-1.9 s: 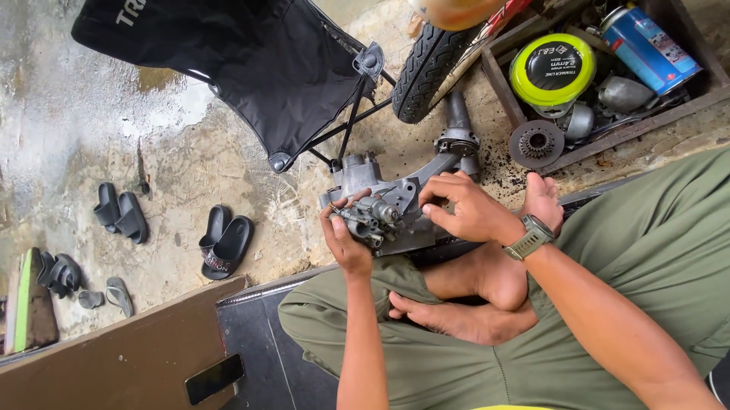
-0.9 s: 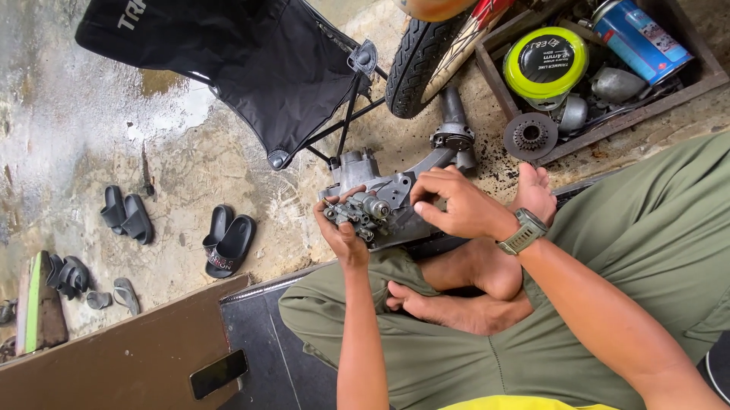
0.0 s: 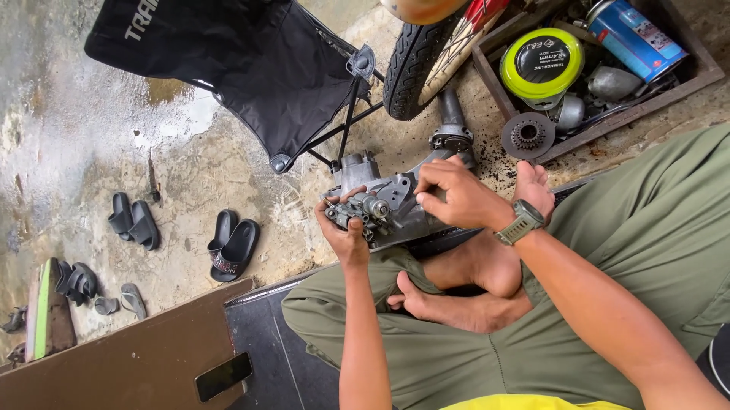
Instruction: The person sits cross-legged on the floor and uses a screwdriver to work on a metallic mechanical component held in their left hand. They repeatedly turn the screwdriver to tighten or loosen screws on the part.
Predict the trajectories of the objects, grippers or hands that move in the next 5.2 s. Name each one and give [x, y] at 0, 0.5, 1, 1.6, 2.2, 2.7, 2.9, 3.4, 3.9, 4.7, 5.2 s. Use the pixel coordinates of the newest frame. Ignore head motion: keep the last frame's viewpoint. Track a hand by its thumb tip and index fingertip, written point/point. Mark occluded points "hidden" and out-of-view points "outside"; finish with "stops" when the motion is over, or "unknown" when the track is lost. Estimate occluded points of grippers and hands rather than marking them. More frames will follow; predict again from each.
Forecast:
slim dark screwdriver-like tool: [438, 194] [436, 196] [434, 195] [432, 190] [428, 189] [423, 202] [427, 193] [426, 198] [426, 194] [420, 191] [420, 183]
left hand: [356, 222]/[338, 200] [351, 219]/[328, 193] [355, 214]/[328, 184] [345, 207]/[316, 186] [359, 211]/[343, 200] [346, 209]/[347, 199] stops
right hand: [420, 194]/[425, 200] [419, 197]/[425, 202] [418, 197]/[422, 202] [419, 192]/[421, 197] [424, 193]/[420, 197] [412, 204]/[408, 207] [420, 192]/[418, 195] [420, 194]/[419, 203] [421, 193]/[422, 200] [419, 191]/[419, 197] [422, 181]/[419, 185]

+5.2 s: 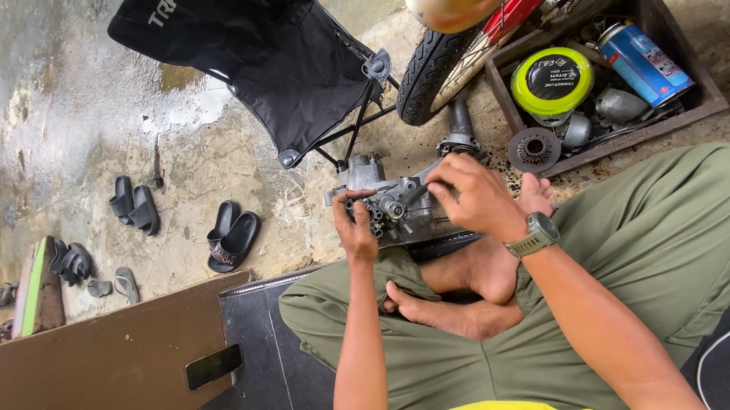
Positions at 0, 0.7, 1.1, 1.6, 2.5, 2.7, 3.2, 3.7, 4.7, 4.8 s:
slim dark screwdriver-like tool: [429, 184] [420, 183] [416, 190] [423, 182] [420, 187] [426, 182] [420, 187] [429, 182] [440, 178] [458, 166]
right hand: [431, 183]/[428, 187] [414, 187]/[416, 189] [404, 197]/[409, 201] [420, 181]/[423, 185] [403, 196]/[408, 199] [421, 184]/[422, 187] [406, 194]/[411, 197] [426, 183]/[425, 184] [431, 181]/[432, 184] [447, 171]/[452, 173]

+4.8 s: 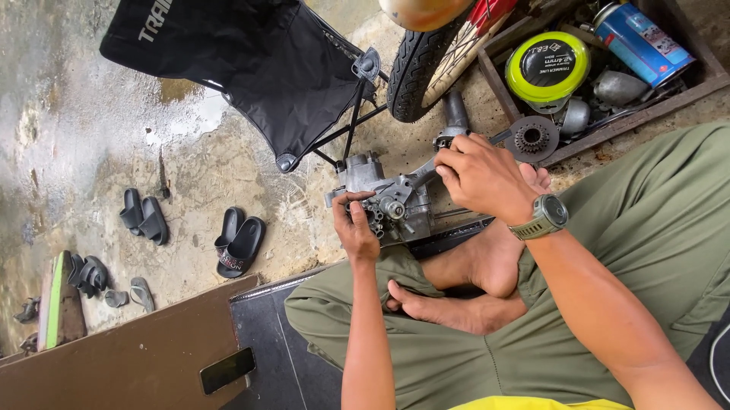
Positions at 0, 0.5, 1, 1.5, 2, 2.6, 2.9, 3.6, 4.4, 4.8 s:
slim dark screwdriver-like tool: [451, 163] [451, 163] [432, 171] [418, 178] [415, 182] [426, 178] [418, 184] [410, 190] [413, 188] [431, 173]
right hand: [440, 169]/[445, 169] [442, 166]/[440, 166] [422, 173]/[421, 177] [408, 185]/[409, 185] [405, 186]/[403, 188] [423, 179]/[420, 184] [411, 187]/[409, 189] [400, 199]/[398, 200] [406, 199]/[404, 197] [422, 179]/[425, 182]

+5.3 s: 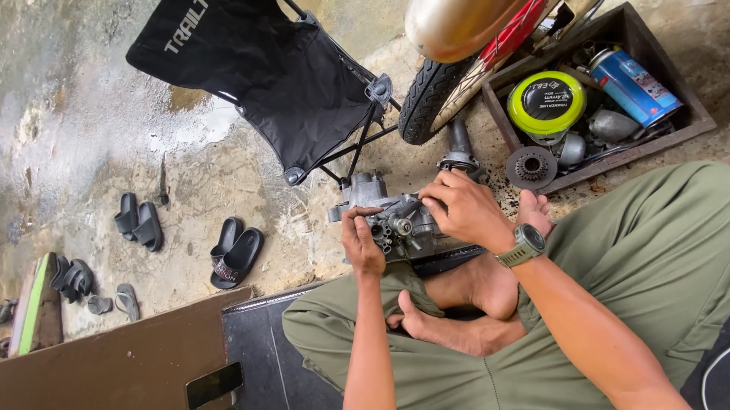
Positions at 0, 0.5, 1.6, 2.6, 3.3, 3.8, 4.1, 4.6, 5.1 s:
slim dark screwdriver-like tool: [431, 195] [416, 202] [451, 205] [441, 213] [446, 209] [444, 209] [445, 207] [451, 207] [466, 200]
left hand: [356, 217]/[372, 213] [356, 216]/[371, 212] [376, 216]/[353, 196] [376, 213]/[373, 202] [375, 218]/[369, 204] [379, 214]/[350, 190] [381, 214]/[353, 193] [384, 216]/[358, 196] [378, 215]/[353, 198]
right hand: [426, 200]/[425, 201] [411, 207]/[409, 210] [438, 214]/[440, 209] [423, 220]/[427, 219] [431, 217]/[431, 215] [425, 219]/[427, 215] [428, 216]/[429, 215] [435, 212]/[439, 214] [451, 201]/[456, 200]

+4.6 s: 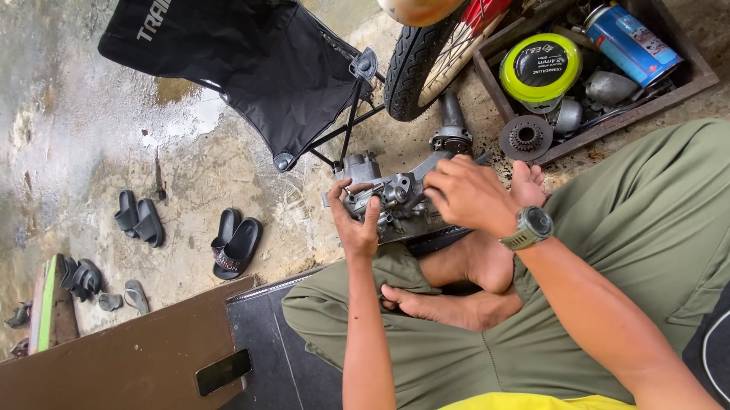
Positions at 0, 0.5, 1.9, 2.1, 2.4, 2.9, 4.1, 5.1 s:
slim dark screwdriver-like tool: [443, 184] [458, 177] [444, 190] [464, 181] [450, 186] [459, 181] [447, 187] [448, 187]
right hand: [427, 191]/[430, 193] [442, 179]/[447, 177] [417, 195]/[423, 198] [437, 183]/[446, 187] [426, 190]/[433, 192] [432, 187]/[440, 187] [423, 193]/[426, 195] [424, 192]/[424, 193]

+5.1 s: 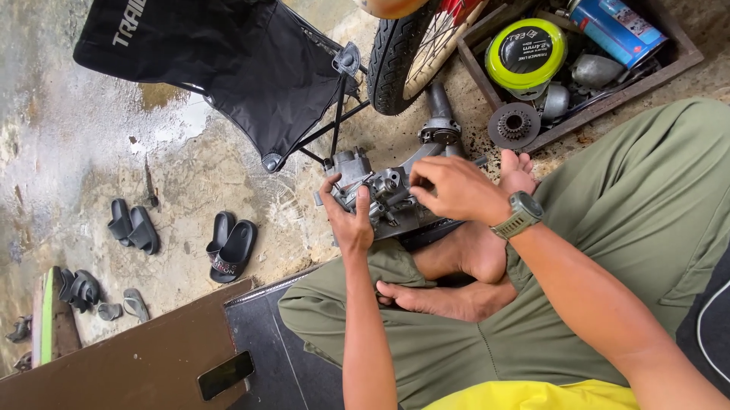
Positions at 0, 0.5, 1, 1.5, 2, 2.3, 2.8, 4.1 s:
slim dark screwdriver-like tool: [436, 181] [434, 179] [441, 168] [443, 164] [449, 161] [450, 159] [433, 163] [427, 161]
left hand: [361, 185]/[334, 172] [358, 193]/[331, 177] [354, 199]/[338, 177] [355, 200]/[350, 183] [340, 196]/[356, 193] stops
right hand: [413, 187]/[413, 189] [413, 190]/[415, 190] [420, 182]/[420, 180] [422, 178]/[426, 179] [428, 173]/[434, 170] [433, 172]/[437, 168] [417, 172]/[417, 169] [413, 170]/[414, 166]

